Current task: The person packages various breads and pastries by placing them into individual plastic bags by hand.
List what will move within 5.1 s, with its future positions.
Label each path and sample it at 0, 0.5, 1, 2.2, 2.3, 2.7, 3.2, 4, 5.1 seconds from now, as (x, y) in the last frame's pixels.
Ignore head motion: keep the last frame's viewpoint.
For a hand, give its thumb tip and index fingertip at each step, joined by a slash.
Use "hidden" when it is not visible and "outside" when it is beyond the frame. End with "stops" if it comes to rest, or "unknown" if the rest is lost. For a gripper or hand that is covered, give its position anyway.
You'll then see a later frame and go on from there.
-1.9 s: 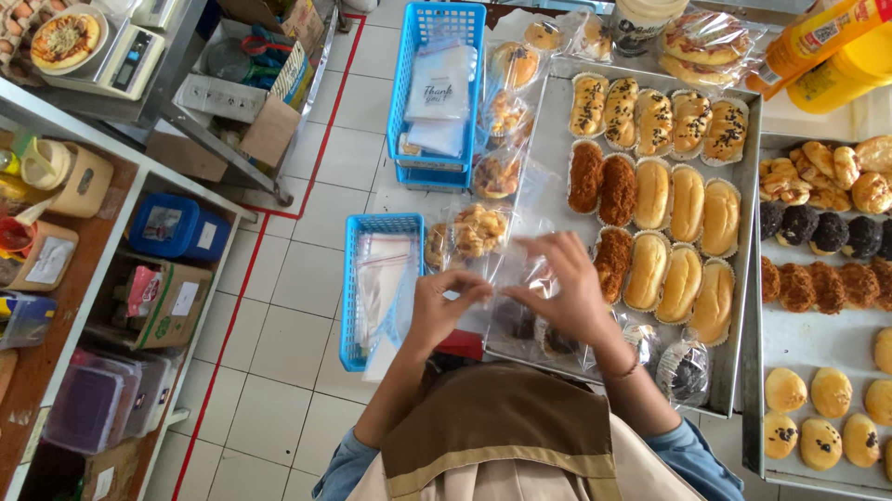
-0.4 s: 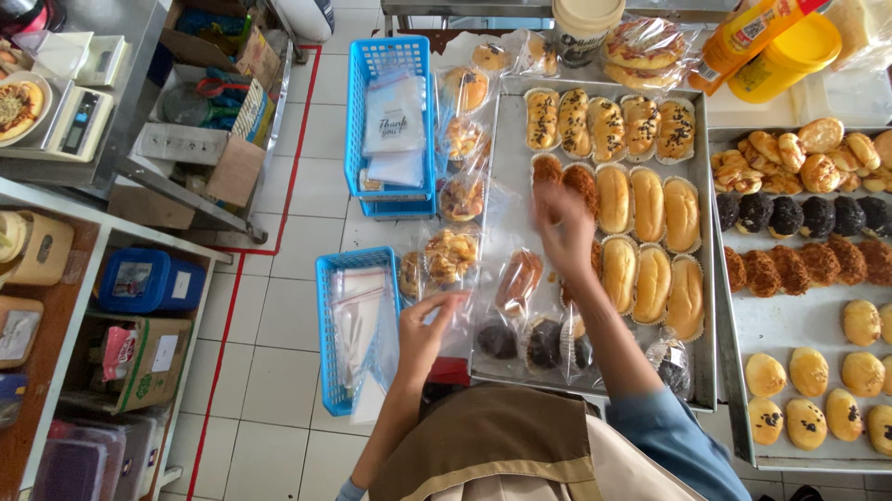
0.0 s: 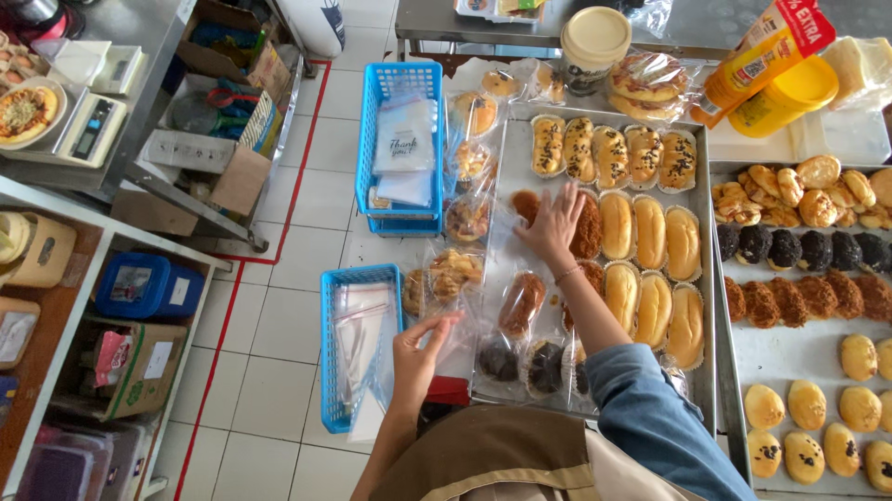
brown floss-topped bun: (530, 207) (564, 219) (546, 317) (527, 267) (535, 281) (558, 268) (505, 268) stops
clear plastic bag: (471, 309) (462, 290) (511, 307) (530, 282) (540, 297) (560, 275) (505, 273) stops
clear plastic bag: hidden hidden hidden hidden hidden (369, 351) (367, 361) (487, 334) (477, 380)
left hand: (448, 322)/(457, 318) (444, 278)/(450, 269) (488, 287)/(495, 279) (521, 305)/(544, 290) (528, 305)/(548, 292) (376, 319)/(365, 321) (356, 329)/(350, 334) (464, 311)/(471, 307) (496, 329)/(505, 349)
right hand: (517, 228)/(547, 197) (556, 242)/(601, 197) (559, 344)/(572, 259) (527, 335)/(531, 294) (527, 340)/(534, 313) (584, 285)/(581, 292) (497, 322)/(505, 280) (508, 307)/(523, 301) (514, 364)/(513, 357)

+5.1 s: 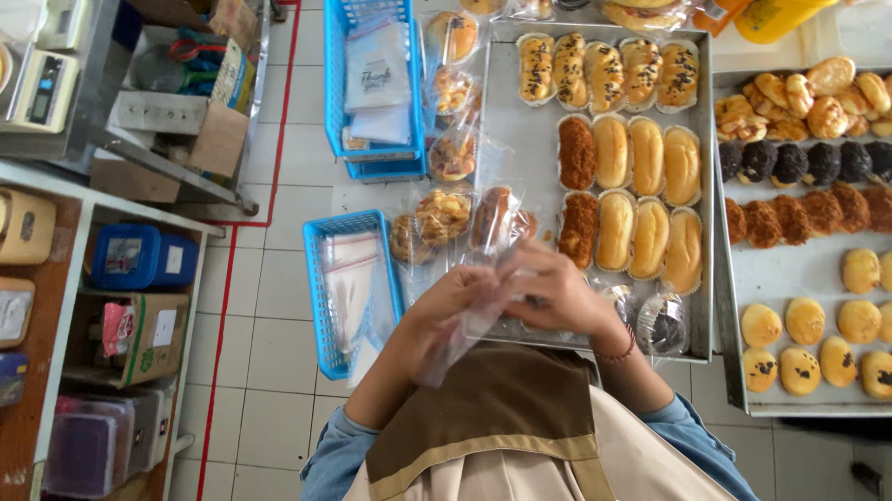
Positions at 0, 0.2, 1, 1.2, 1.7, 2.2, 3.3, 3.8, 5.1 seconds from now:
brown floss-topped bun: (578, 228) (578, 228) (578, 228) (559, 205) (565, 207) (583, 207) (532, 273) (482, 248) (557, 237)
clear plastic bag: (467, 323) (491, 281) (467, 262) (467, 263) (465, 264) (465, 246) (505, 262) (467, 235) (555, 241)
left hand: (484, 272)/(495, 291) (484, 278)/(502, 278) (438, 274)/(445, 272) (440, 276)/(447, 273) (438, 273)/(446, 270) (439, 243)/(447, 237) (508, 281)/(518, 243) (442, 213)/(459, 204) (378, 281)/(365, 285)
right hand: (503, 304)/(501, 296) (496, 312)/(497, 303) (544, 203)/(594, 177) (528, 214)/(577, 171) (552, 233)/(590, 211) (577, 233)/(617, 201) (532, 298)/(531, 234) (495, 309)/(524, 221) (570, 277)/(563, 236)

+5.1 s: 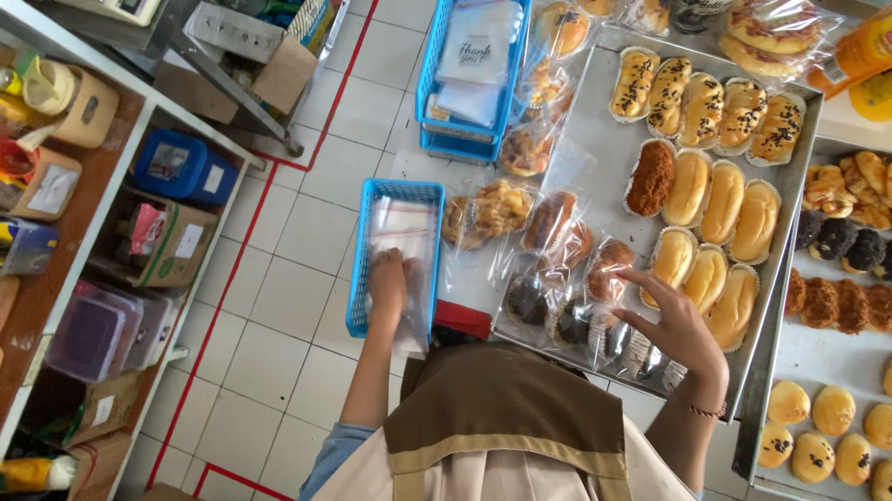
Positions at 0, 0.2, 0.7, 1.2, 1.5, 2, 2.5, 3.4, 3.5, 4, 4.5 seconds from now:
brown floss-topped bun: (649, 177) (649, 177) (649, 177) (649, 177) (649, 177) (649, 177) (649, 177) (648, 171) (641, 168) (625, 177) (596, 246)
clear plastic bag: (407, 289) (404, 290) (403, 301) (513, 273) (531, 283) (540, 264) (560, 249) (516, 234) (514, 233) (506, 220) (517, 232)
left hand: (411, 258)/(397, 258) (400, 259)/(394, 263) (403, 267)/(400, 260) (511, 273)/(520, 259) (519, 277)/(522, 280) (554, 257)/(560, 248) (549, 244)/(560, 213) (489, 230)/(493, 228) (488, 232)/(494, 227) (478, 211)/(483, 206) (514, 218)/(518, 210)
right hand: (616, 314)/(621, 272) (611, 305)/(618, 266) (548, 290)/(561, 239) (538, 260)/(535, 258) (567, 279)/(555, 286) (554, 260)/(559, 254) (551, 276)/(551, 266) (626, 169)/(669, 158) (611, 171)/(665, 148) (613, 200)/(663, 153) (587, 275)/(663, 199)

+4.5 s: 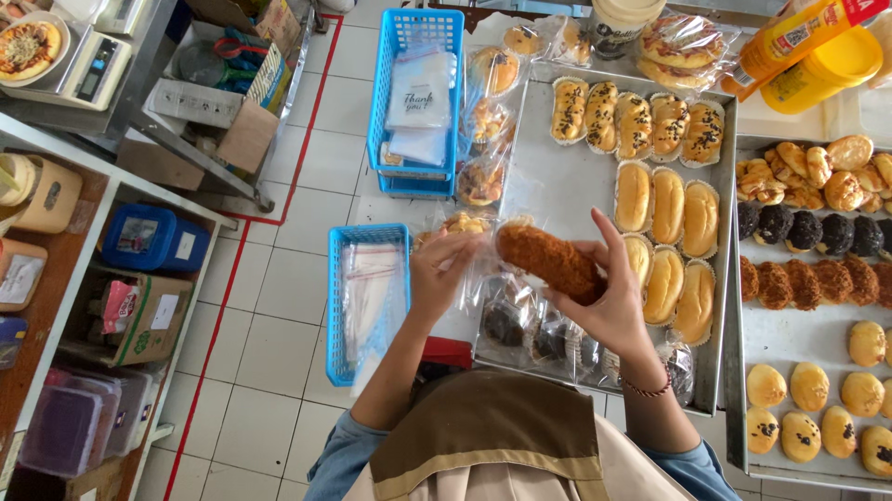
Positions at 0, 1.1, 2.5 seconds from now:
brown floss-topped bun: (549, 262) (503, 246) (559, 240)
clear plastic bag: (479, 257) (494, 233) (559, 244)
left hand: (474, 245)/(477, 237) (473, 213)/(479, 200) (375, 285)/(370, 289)
right hand: (547, 289)/(600, 210) (507, 308)/(540, 229) (581, 274)/(599, 241)

